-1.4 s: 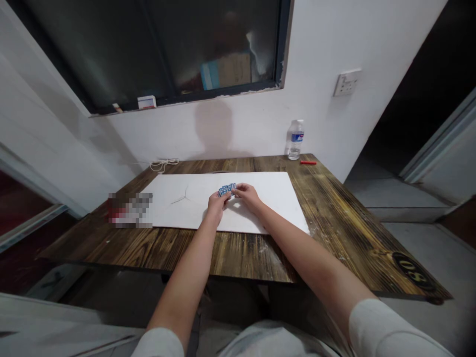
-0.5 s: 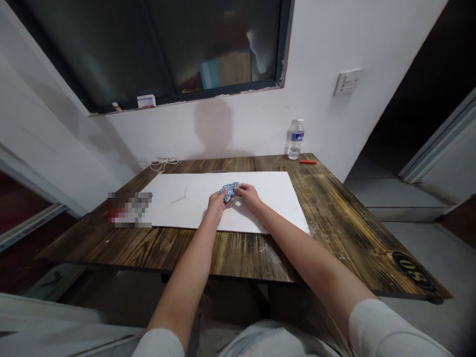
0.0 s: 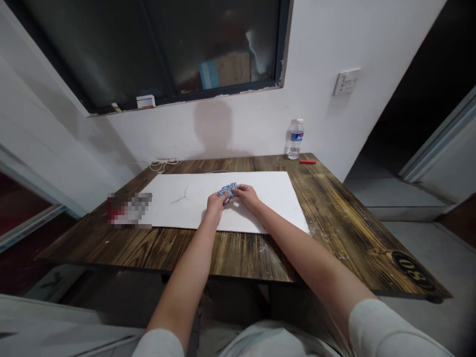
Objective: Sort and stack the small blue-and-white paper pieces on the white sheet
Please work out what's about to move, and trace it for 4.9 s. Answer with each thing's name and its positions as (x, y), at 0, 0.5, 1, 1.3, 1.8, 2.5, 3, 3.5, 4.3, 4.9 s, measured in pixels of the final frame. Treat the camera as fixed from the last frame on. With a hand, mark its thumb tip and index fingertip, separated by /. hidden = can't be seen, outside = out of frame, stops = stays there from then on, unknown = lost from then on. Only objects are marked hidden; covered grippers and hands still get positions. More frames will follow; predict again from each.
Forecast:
bunch of small blue-and-white paper pieces: (228, 190) (228, 193) (226, 188) (227, 191) (229, 191) (229, 195) (229, 195) (230, 196) (244, 197) (258, 203)
left hand: (230, 192)/(229, 191) (230, 192)/(229, 192) (230, 187)/(228, 188) (229, 189)/(228, 188) (232, 192)/(233, 187) (225, 187)/(228, 185) (223, 188)/(226, 187) (223, 185)/(228, 184) (226, 186)/(230, 188) (255, 218)/(259, 216)
right hand: (231, 189)/(233, 191) (235, 188)/(235, 191) (229, 193)/(227, 195) (232, 191)/(231, 188) (230, 193)/(231, 192) (229, 198)/(229, 192) (229, 201)/(228, 191) (229, 201)/(229, 194) (239, 193)/(247, 197) (259, 206)/(253, 202)

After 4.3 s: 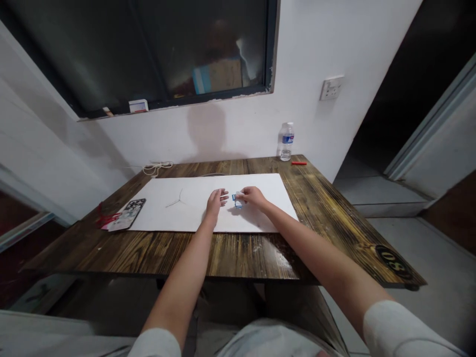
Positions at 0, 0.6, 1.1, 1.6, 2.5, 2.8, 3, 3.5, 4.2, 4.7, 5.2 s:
bunch of small blue-and-white paper pieces: (238, 199) (251, 205) (244, 202) (246, 202) (246, 205) (245, 205) (244, 207) (245, 205) (248, 204) (243, 205) (244, 206)
left hand: (221, 188)/(225, 190) (249, 220)/(253, 217) (240, 208)/(242, 202) (244, 210)/(244, 202) (242, 204)/(245, 201) (244, 208)/(243, 202) (247, 212)/(244, 201) (237, 205)/(241, 203) (246, 215)/(251, 211) (239, 206)/(241, 205) (243, 211)/(246, 203)
right hand: (233, 195)/(241, 199) (253, 207)/(247, 204) (254, 216)/(247, 209) (251, 225)/(242, 215) (252, 221)/(249, 211) (249, 220)/(244, 205) (249, 218)/(244, 202) (252, 216)/(249, 210) (253, 209)/(246, 202) (251, 218)/(246, 218) (249, 217)/(244, 210)

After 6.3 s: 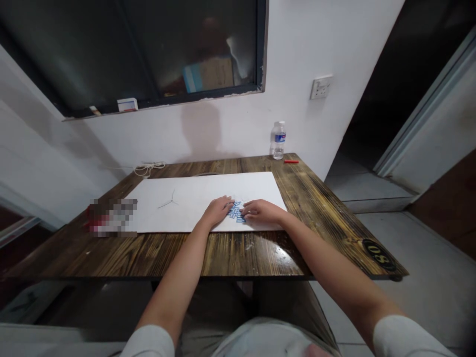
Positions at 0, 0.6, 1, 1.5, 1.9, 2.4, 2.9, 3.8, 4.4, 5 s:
bunch of small blue-and-white paper pieces: (237, 211) (239, 212) (237, 208) (239, 209) (242, 208) (235, 216) (235, 212) (232, 202) (225, 209) (235, 209)
left hand: (233, 205)/(235, 202) (238, 214)/(240, 217) (230, 207)/(231, 200) (239, 212)/(243, 202) (241, 221)/(245, 217) (237, 211)/(239, 201) (235, 222)/(236, 201) (239, 216)/(244, 213) (225, 203)/(226, 201) (235, 223)/(241, 211)
right hand: (246, 217)/(241, 218) (244, 211)/(239, 200) (248, 221)/(240, 216) (246, 199)/(242, 197) (250, 207)/(244, 202) (244, 227)/(233, 213) (245, 212)/(239, 202) unknown

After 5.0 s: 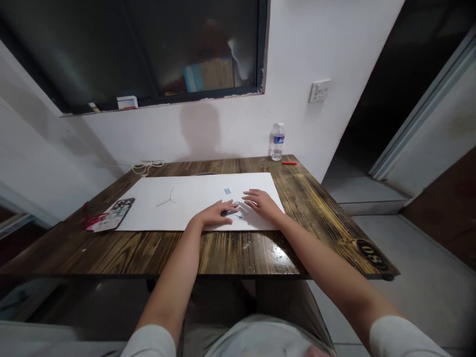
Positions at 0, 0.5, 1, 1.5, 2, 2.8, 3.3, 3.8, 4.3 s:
bunch of small blue-and-white paper pieces: (233, 208) (237, 208) (237, 205) (242, 197) (238, 200) (240, 198) (237, 198) stops
left hand: (233, 223)/(239, 211) (218, 199)/(217, 197) (230, 192)/(227, 187) (253, 213)/(255, 199) (213, 201)/(211, 196) (240, 207)/(243, 205) (231, 202)/(231, 197) (236, 208)/(238, 202) (234, 208)/(237, 202)
right hand: (245, 202)/(240, 200) (246, 198)/(242, 198) (248, 199)/(245, 196) (253, 196)/(247, 193) (250, 201)/(248, 209) (248, 206)/(244, 199) (246, 206)/(242, 200) stops

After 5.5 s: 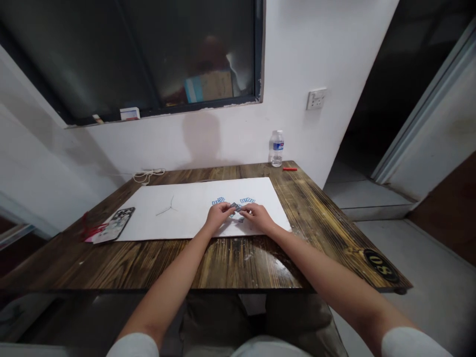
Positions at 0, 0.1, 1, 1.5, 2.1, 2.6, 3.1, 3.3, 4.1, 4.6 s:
bunch of small blue-and-white paper pieces: (236, 206) (232, 205) (222, 202) (223, 202) (223, 202) (222, 202) (222, 202) (223, 203) (235, 209) (236, 212)
left hand: (236, 208)/(234, 211) (233, 205)/(231, 208) (224, 201)/(221, 203) (225, 202)/(223, 204) (225, 202)/(223, 204) (225, 202)/(222, 204) (225, 202)/(222, 204) (226, 203)/(223, 204) (236, 209)/(233, 215) (237, 212)/(235, 216)
right hand: (240, 212)/(237, 212) (239, 215)/(236, 210) (236, 231)/(230, 221) (243, 220)/(243, 219) (245, 217)/(242, 216) (244, 218)/(244, 217) (248, 217)/(250, 218) (249, 214)/(250, 216) (243, 213)/(236, 214) (242, 214)/(235, 218)

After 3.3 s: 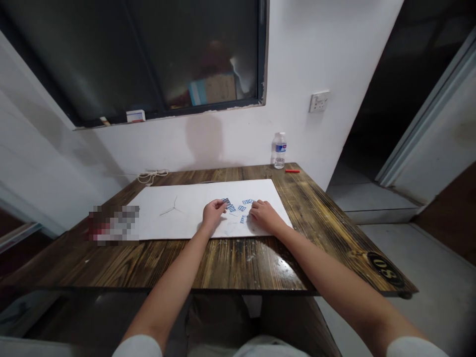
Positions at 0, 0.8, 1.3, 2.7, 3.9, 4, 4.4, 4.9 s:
bunch of small blue-and-white paper pieces: (226, 203) (238, 210) (239, 212) (234, 209) stops
left hand: (229, 204)/(226, 205) (239, 210)/(236, 216) (240, 213)/(238, 217) (237, 208)/(234, 212) (235, 206)/(232, 210) stops
right hand: (251, 215)/(253, 217) (245, 214)/(239, 215) (245, 215)/(238, 219) (247, 215)/(244, 216) (250, 220)/(247, 218) (250, 221)/(247, 220) stops

